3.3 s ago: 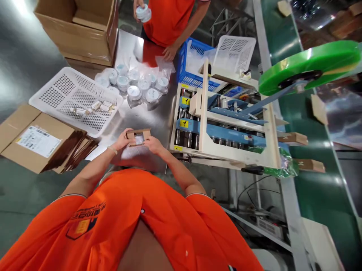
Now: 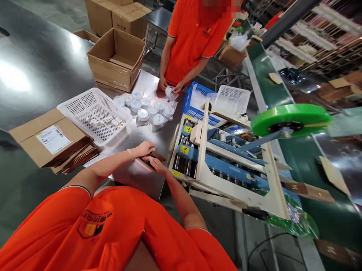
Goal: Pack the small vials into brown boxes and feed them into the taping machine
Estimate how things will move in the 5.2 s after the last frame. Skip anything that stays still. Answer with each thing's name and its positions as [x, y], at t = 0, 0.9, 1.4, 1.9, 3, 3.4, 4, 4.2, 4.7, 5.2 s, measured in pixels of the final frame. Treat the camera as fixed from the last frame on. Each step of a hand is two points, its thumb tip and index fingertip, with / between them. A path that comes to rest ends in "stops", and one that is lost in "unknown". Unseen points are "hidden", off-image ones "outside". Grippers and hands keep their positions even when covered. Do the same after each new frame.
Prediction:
small brown cardboard box: [153, 158] [146, 154] [135, 148] [129, 156] [140, 154] [139, 152] [137, 149] [137, 152] [136, 152] [134, 151]
bagged round white container: [158, 120] [158, 120] [158, 120] [158, 123] hidden hidden hidden hidden [135, 152] [136, 151]
small white vials: hidden hidden hidden hidden [107, 118] [98, 122] hidden hidden hidden hidden
left hand: [154, 149]/[154, 148] [144, 156]/[139, 149] [134, 151]/[126, 140] [121, 160]/[125, 146] [133, 157]/[133, 155] [133, 151]/[126, 155] [138, 159]/[137, 160] [136, 160]/[138, 158] [131, 149]/[134, 145] [132, 145]/[133, 141]
right hand: [145, 162]/[141, 161] [143, 164]/[149, 149] [140, 150]/[143, 141] [160, 118]/[161, 119] [113, 125]/[114, 126] [100, 123]/[99, 121] [136, 155]/[137, 154] [143, 150]/[143, 149] [138, 160]/[138, 159] [141, 156]/[143, 146]

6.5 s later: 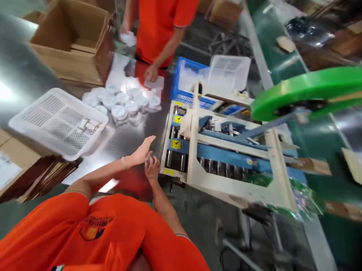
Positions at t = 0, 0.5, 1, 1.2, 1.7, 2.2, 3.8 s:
small brown cardboard box: [12, 164] [12, 164] [80, 157] [119, 167] [130, 164] [126, 163] [108, 158]
left hand: [151, 151]/[154, 136] outside [44, 176]/[34, 164] unknown
right hand: [147, 163]/[150, 160] [63, 144]/[63, 143] [104, 148]/[105, 149] [131, 162]/[129, 164] [115, 175]/[114, 170] [119, 163]/[119, 164] [115, 114]/[122, 108]

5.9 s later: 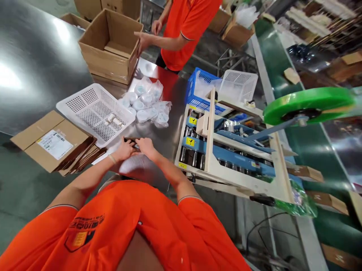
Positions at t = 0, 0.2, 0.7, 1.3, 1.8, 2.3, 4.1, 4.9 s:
small brown cardboard box: [135, 145] [147, 149] [146, 149] [146, 150] [181, 125] hidden hidden hidden
small brown cardboard box: [50, 141] [50, 141] [50, 141] [50, 141] [50, 141] [50, 141] [155, 158] [149, 150]
left hand: [137, 153]/[136, 153] [145, 158]/[146, 156] [141, 148]/[141, 142] [144, 155]/[142, 142] [176, 131]/[176, 119] [177, 141]/[186, 129] [161, 145]/[160, 143] [151, 151]/[145, 142]
right hand: [139, 144]/[139, 144] [154, 148]/[154, 149] [152, 159]/[150, 160] [150, 155]/[150, 147] [159, 157]/[163, 155] [164, 156]/[165, 155] [151, 156]/[146, 157] [147, 161]/[152, 145]

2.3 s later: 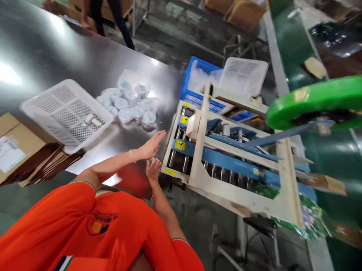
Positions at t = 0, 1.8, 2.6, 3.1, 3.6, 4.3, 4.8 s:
small brown cardboard box: [14, 149] [133, 165] [128, 155] [115, 153] [116, 154] [119, 152] [123, 153]
bagged round white container: [149, 118] [149, 118] [149, 118] [149, 118] [147, 112] [122, 152] hidden
small white vials: hidden hidden hidden hidden [93, 124] [90, 124] [99, 117]
left hand: [158, 147]/[167, 132] [138, 152]/[138, 148] [128, 157]/[123, 147] [108, 161]/[104, 144] [111, 162]/[108, 145] [118, 162]/[122, 158] [118, 162]/[118, 159]
right hand: [149, 161]/[151, 159] [124, 165]/[121, 166] [125, 169]/[130, 150] [133, 139]/[134, 138] [143, 117]/[145, 116] [103, 128]/[104, 127] [106, 122]/[106, 121]

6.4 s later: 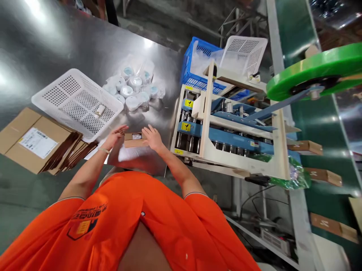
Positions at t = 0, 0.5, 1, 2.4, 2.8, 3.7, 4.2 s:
small brown cardboard box: [135, 139] [160, 118] hidden hidden hidden hidden hidden
small brown cardboard box: [33, 139] [33, 139] [33, 139] [141, 142] [147, 141] [133, 136] [127, 138]
left hand: [131, 134]/[131, 128] [155, 126]/[152, 111] [184, 127]/[189, 111] [130, 141]/[125, 147] [150, 131]/[147, 132] [134, 137]/[126, 130] [122, 146]/[117, 129]
right hand: [143, 141]/[140, 131] [158, 142]/[161, 139] [159, 143]/[162, 141] [148, 142]/[144, 139] [136, 152]/[131, 148] [129, 147]/[132, 130] [136, 124]/[137, 126]

